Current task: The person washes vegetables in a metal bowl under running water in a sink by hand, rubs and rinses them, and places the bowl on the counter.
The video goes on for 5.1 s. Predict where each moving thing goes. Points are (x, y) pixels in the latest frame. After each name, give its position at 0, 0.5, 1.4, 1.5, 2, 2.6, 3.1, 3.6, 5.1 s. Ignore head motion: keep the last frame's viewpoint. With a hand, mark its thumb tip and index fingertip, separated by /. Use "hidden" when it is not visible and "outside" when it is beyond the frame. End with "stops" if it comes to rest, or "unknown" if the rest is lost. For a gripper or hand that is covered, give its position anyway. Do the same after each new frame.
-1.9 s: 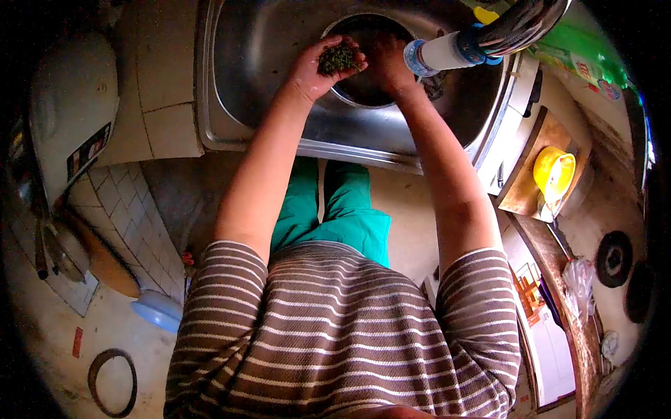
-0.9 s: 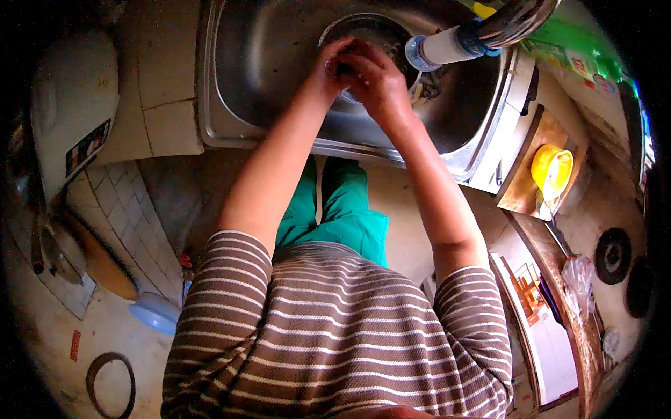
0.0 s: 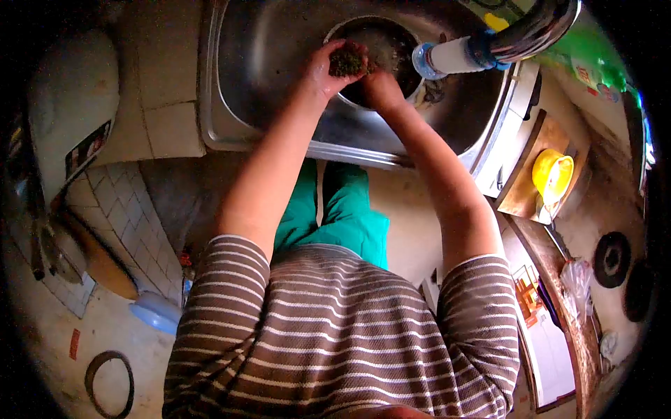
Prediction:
handful of chopped green vegetables: (346, 62) (352, 60) (341, 53) (334, 50) (325, 50) (324, 55) (330, 53) (334, 57) (337, 60)
left hand: (338, 43)/(353, 44) (348, 42)/(361, 42) (333, 33)/(346, 36) (324, 30)/(338, 32) (315, 31)/(325, 30) (318, 36)/(332, 38) (320, 35)/(338, 34) (323, 39)/(343, 38) (335, 38)/(350, 41)
right hand: (367, 84)/(363, 72) (376, 70)/(374, 61) (417, 73)/(422, 63) (418, 79)/(421, 73) (395, 86)/(394, 74) (349, 58)/(351, 42) (361, 77)/(354, 66) (372, 73)/(368, 67) (404, 52)/(399, 44)

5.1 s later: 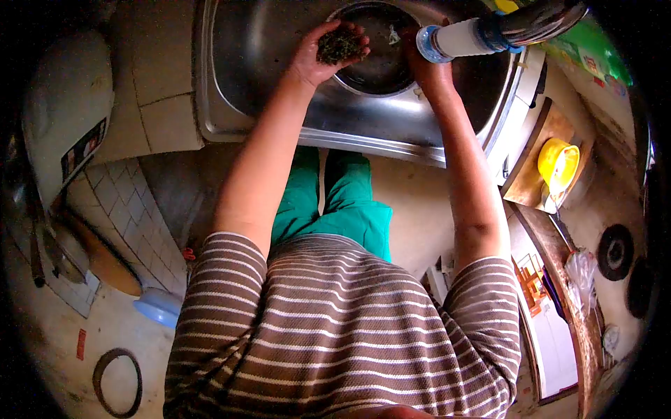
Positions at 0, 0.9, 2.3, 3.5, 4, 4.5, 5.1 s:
right hand: (407, 36)/(402, 29) (368, 57)/(369, 50) (400, 43)/(396, 38) (371, 68)/(368, 63) (381, 41)/(378, 26) (368, 77)/(359, 70) (372, 74)/(364, 68)

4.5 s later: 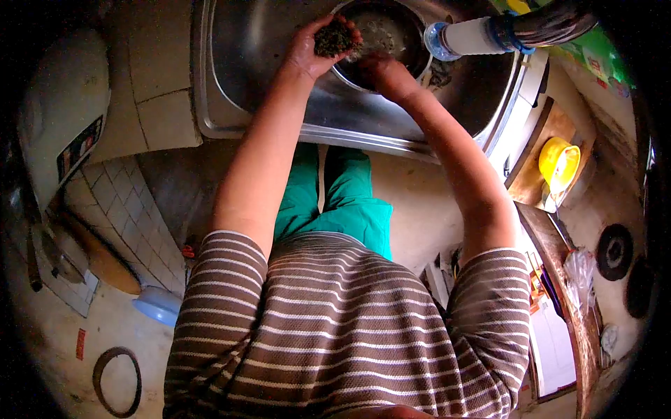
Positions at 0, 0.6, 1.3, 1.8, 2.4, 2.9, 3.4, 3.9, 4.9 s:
right hand: (370, 73)/(360, 66) (374, 70)/(366, 64) (359, 87)/(356, 77) (377, 57)/(373, 50) (391, 33)/(388, 23) (388, 59)/(390, 30) (356, 48)/(353, 29) (362, 55)/(357, 46) (347, 40)/(343, 30)

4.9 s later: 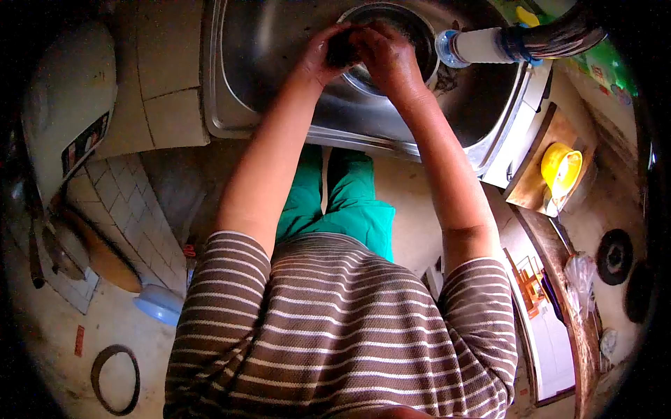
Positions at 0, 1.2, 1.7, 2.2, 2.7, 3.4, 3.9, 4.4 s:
left hand: (341, 25)/(357, 26) (331, 19)/(346, 22) (334, 19)/(350, 22) (333, 21)/(351, 23) (342, 23)/(357, 26) (340, 24)/(355, 26) (325, 18)/(341, 18) (329, 19)/(345, 20)
right hand: (358, 43)/(355, 34) (404, 53)/(406, 37) (378, 57)/(376, 45) (378, 58)/(377, 52) (361, 44)/(355, 35) (396, 26)/(390, 18) (403, 58)/(400, 40) (381, 68)/(376, 64)

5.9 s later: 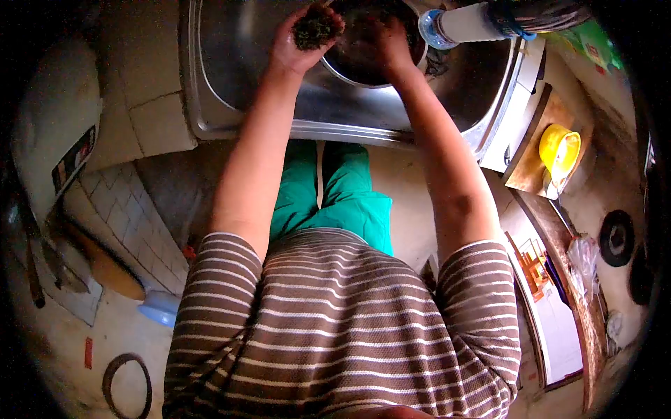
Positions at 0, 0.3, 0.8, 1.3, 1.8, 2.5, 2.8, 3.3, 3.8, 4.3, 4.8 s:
handful of chopped green vegetables: (313, 29) (315, 30) (321, 32) (367, 38) (395, 40) (398, 48) (386, 41) (403, 36) (389, 45) (333, 46) (321, 53)
left hand: (295, 14)/(308, 7) (296, 13)/(309, 8) (310, 15)/(327, 16) (363, 12)/(378, 16) (382, 12)/(397, 12) (390, 19)/(407, 18) (371, 11)/(390, 14) (396, 8)/(410, 9) (375, 18)/(393, 18) (321, 19)/(334, 19) (309, 26)/(320, 25)
right hand: (366, 37)/(365, 15) (347, 52)/(340, 39) (361, 65)/(359, 61) (395, 49)/(398, 32) unknown

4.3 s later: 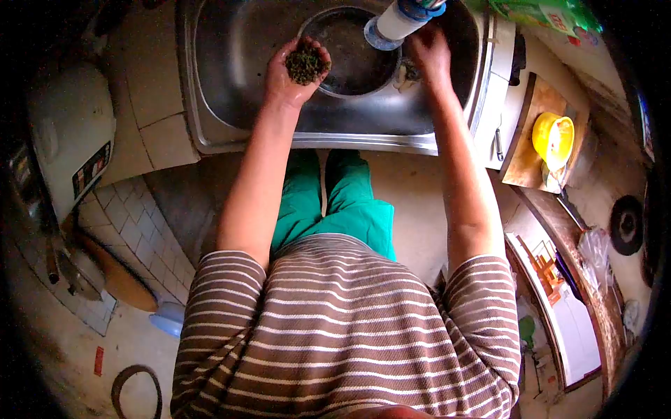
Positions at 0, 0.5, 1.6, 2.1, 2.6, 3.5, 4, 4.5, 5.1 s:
round metal bowl: (349, 51) (344, 47) (467, 40) (355, 96) (254, 160) (157, 307) (131, 308) stops
handful of chopped green vegetables: (304, 64) (295, 72) (318, 99) (346, 145) (221, 310) (156, 332) (135, 327) (135, 327) hidden
left hand: (293, 41)/(303, 40) (283, 49)/(292, 47) (301, 64)/(318, 66) (340, 85)/(357, 87) (221, 237)/(219, 224) (162, 337)/(159, 334) (168, 342)/(166, 338) (175, 331)/(181, 329) (312, 311)/(315, 303)
right hand: (408, 33)/(419, 28) (376, 72)/(375, 73) (466, 83)/(492, 62) (392, 134)/(385, 117) (316, 187)/(307, 164) (169, 317)/(166, 311) (143, 317)/(142, 311) (180, 310)/(183, 309) (337, 303)/(340, 294)

